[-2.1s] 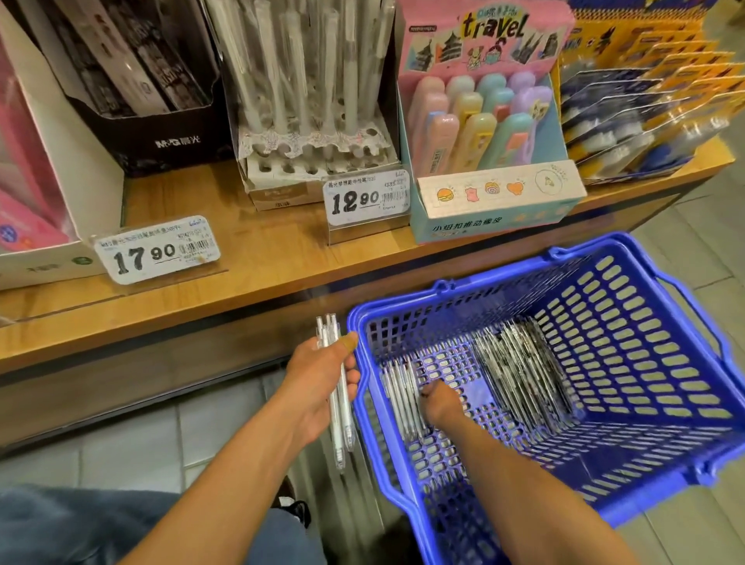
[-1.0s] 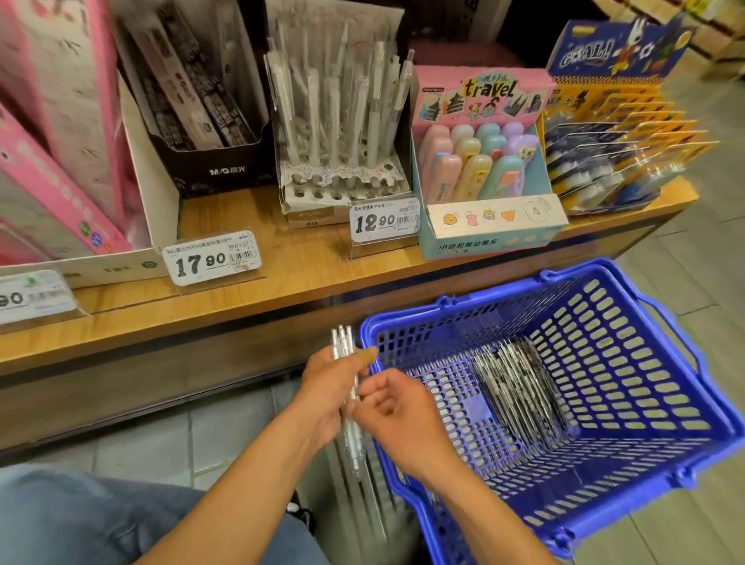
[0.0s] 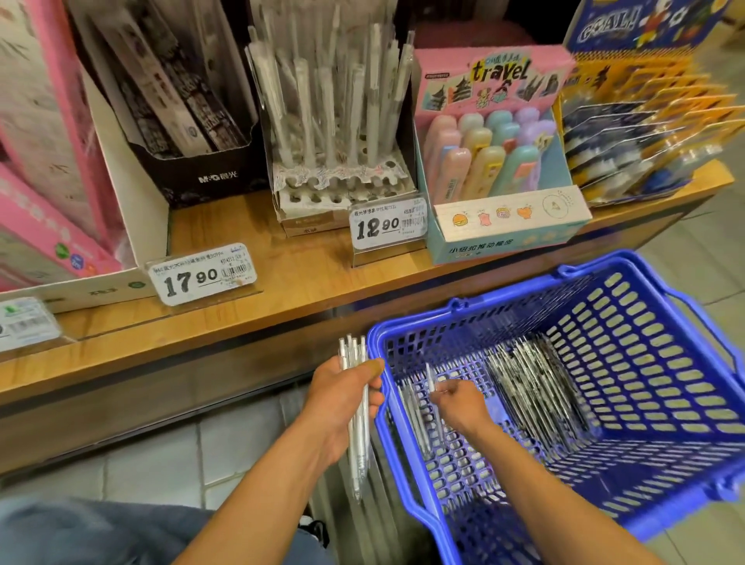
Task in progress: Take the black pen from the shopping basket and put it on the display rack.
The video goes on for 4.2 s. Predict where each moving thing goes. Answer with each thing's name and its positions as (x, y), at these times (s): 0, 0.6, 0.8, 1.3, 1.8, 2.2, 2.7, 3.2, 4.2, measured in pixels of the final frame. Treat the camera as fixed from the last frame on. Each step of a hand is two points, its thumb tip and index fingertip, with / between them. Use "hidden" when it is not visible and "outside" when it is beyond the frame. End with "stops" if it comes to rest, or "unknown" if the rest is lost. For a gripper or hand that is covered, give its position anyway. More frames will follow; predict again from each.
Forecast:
bunch of white pens: (356, 410) (364, 415) (361, 411) (361, 411) (365, 411) (372, 407) (363, 400) (368, 399) (359, 401)
white pen: (434, 398) (377, 404) hidden hidden hidden hidden hidden hidden hidden
white pen: hidden hidden hidden hidden (430, 392) (382, 404) hidden hidden hidden
left hand: (382, 363)/(379, 367) (392, 361)/(383, 361) (378, 367)/(374, 364) (385, 359)/(379, 365) (390, 354)/(385, 363) (409, 353)/(384, 357) (384, 360)/(381, 359) (387, 354)/(386, 353) (382, 360)/(378, 358)
right hand: (431, 394)/(434, 395) (374, 383)/(378, 382) (437, 364)/(435, 364) (428, 417)/(435, 400) (423, 385)/(430, 375) (369, 391)/(379, 381) (421, 398)/(428, 407) (420, 409)/(432, 397) (414, 342)/(414, 354)

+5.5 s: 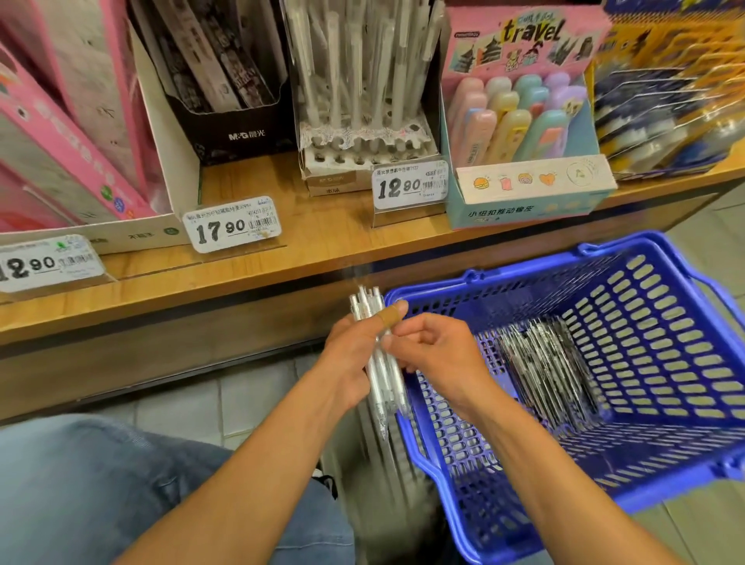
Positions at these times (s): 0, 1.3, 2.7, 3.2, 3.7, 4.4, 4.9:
left hand: (416, 304)/(386, 311) (402, 334)/(392, 327) unknown
right hand: (383, 342)/(390, 339) (441, 373)/(444, 378) unknown

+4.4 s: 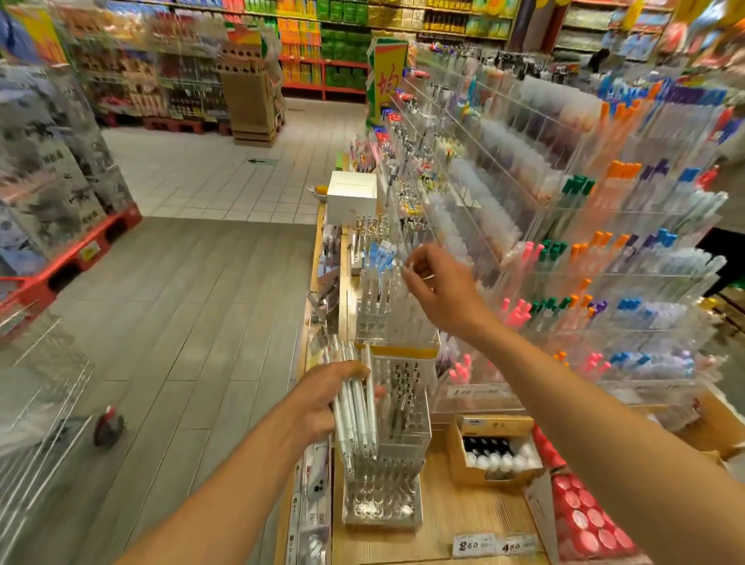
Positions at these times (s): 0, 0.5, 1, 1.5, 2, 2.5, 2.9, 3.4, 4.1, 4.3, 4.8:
bunch of white pens: (353, 404) (351, 390) (350, 373) (346, 367) (341, 373) (345, 369) (349, 373) (329, 383) (332, 384) (337, 378) (349, 372)
left hand: (369, 379)/(370, 376) (368, 368)/(371, 367) (367, 351)/(373, 352) (367, 333)/(368, 339) (359, 347)/(364, 351) (367, 342)/(376, 352) (376, 341)/(387, 345) (345, 352)/(346, 357) (354, 353)/(359, 360) (361, 346)/(366, 351) (370, 329)/(378, 336)
right hand: (404, 270)/(410, 268) (402, 286)/(403, 281) (383, 290)/(387, 281) (400, 243)/(397, 244) (388, 250)/(389, 251) (377, 276)/(381, 275) (353, 308)/(365, 315) (388, 243)/(388, 248) (379, 282)/(379, 283) (381, 287)/(381, 276) (376, 295)/(380, 304)

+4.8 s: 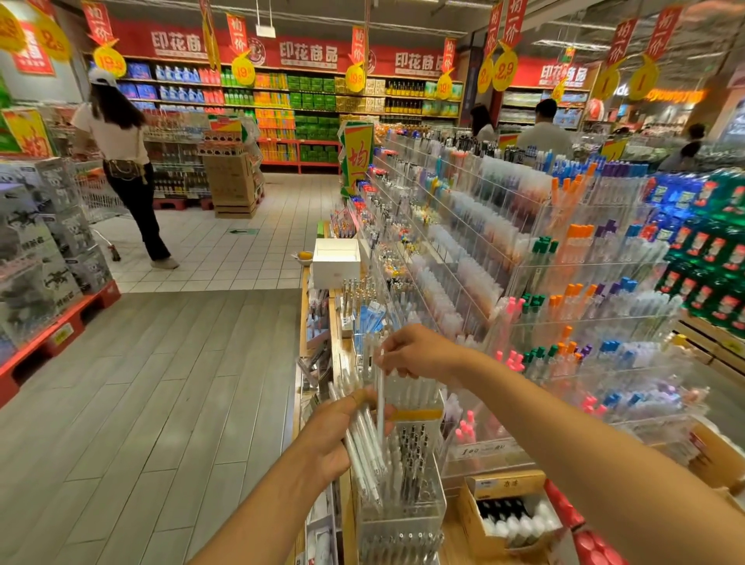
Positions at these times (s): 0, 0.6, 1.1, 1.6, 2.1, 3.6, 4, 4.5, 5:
bunch of white pens: (361, 443) (348, 454) (355, 445) (344, 445) (343, 448) (348, 458) stops
white pen: (381, 394) (386, 370) hidden hidden hidden hidden hidden hidden hidden
left hand: (377, 395)/(386, 401) (360, 420)/(373, 427) (375, 397)/(385, 407) (354, 410)/(361, 413) (350, 395)/(359, 406) (348, 420)/(363, 422) (350, 416)/(360, 417) (360, 401)/(372, 403) (357, 408)/(366, 407)
right hand: (380, 360)/(385, 369) (387, 346)/(388, 344) (360, 365)/(366, 361) (381, 309)/(381, 314) (379, 322)/(376, 325) (384, 315)/(378, 315) (380, 330)/(375, 330) (365, 351)/(362, 344) (380, 333)/(383, 347)

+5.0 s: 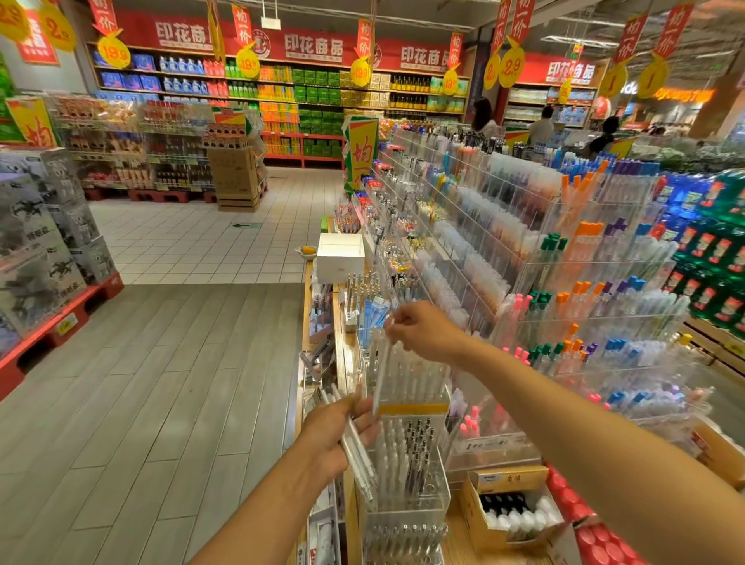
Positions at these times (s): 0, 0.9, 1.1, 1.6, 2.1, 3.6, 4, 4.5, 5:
bunch of white pens: (354, 447) (354, 460) (354, 457) (355, 447) (356, 433) (347, 431) (351, 423) (342, 431) (341, 386)
left hand: (364, 401)/(373, 400) (365, 419)/(373, 414) (367, 416)/(375, 413) (370, 392)/(379, 391) (377, 379)/(383, 373) (362, 392)/(367, 384) (367, 377)/(376, 363) (326, 372)/(338, 394) (333, 363)/(338, 371)
right hand: (389, 327)/(391, 340) (387, 331)/(387, 329) (385, 345)/(383, 343) (383, 354)/(381, 346) (354, 349)/(377, 356) (374, 335)/(369, 333) (350, 360)/(349, 364) (365, 316)/(377, 313) (370, 332)/(379, 325)

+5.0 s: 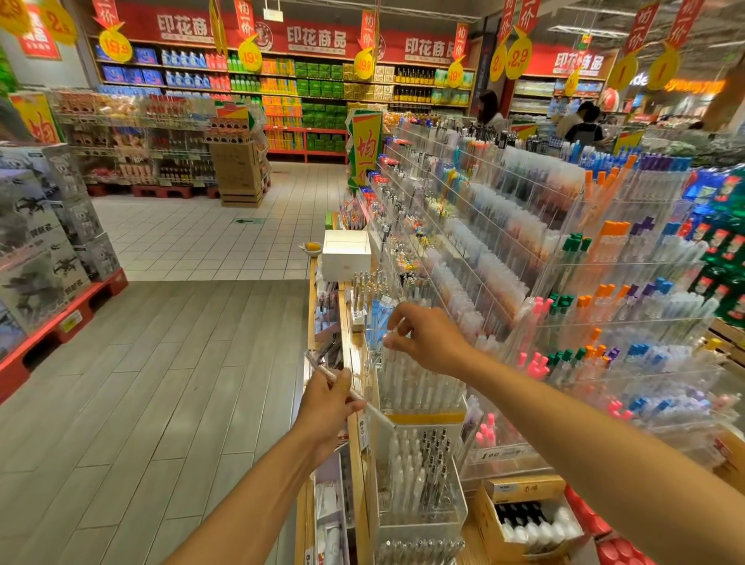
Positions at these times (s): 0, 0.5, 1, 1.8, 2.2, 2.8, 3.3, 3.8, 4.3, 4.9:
bunch of white pens: (353, 396) (359, 363) (389, 363) hidden hidden hidden hidden hidden hidden hidden
left hand: (345, 371)/(350, 380) (362, 360)/(367, 354) (388, 367)/(388, 366) (396, 394)/(381, 382) (389, 400)/(376, 386) (380, 410)/(381, 411) (385, 476)/(398, 494) outside outside outside
right hand: (384, 339)/(393, 331) (379, 350)/(386, 349) (454, 346)/(458, 339) (448, 396)/(455, 370) (454, 402)/(452, 374) (465, 407)/(458, 391) (531, 484)/(504, 484) outside outside outside

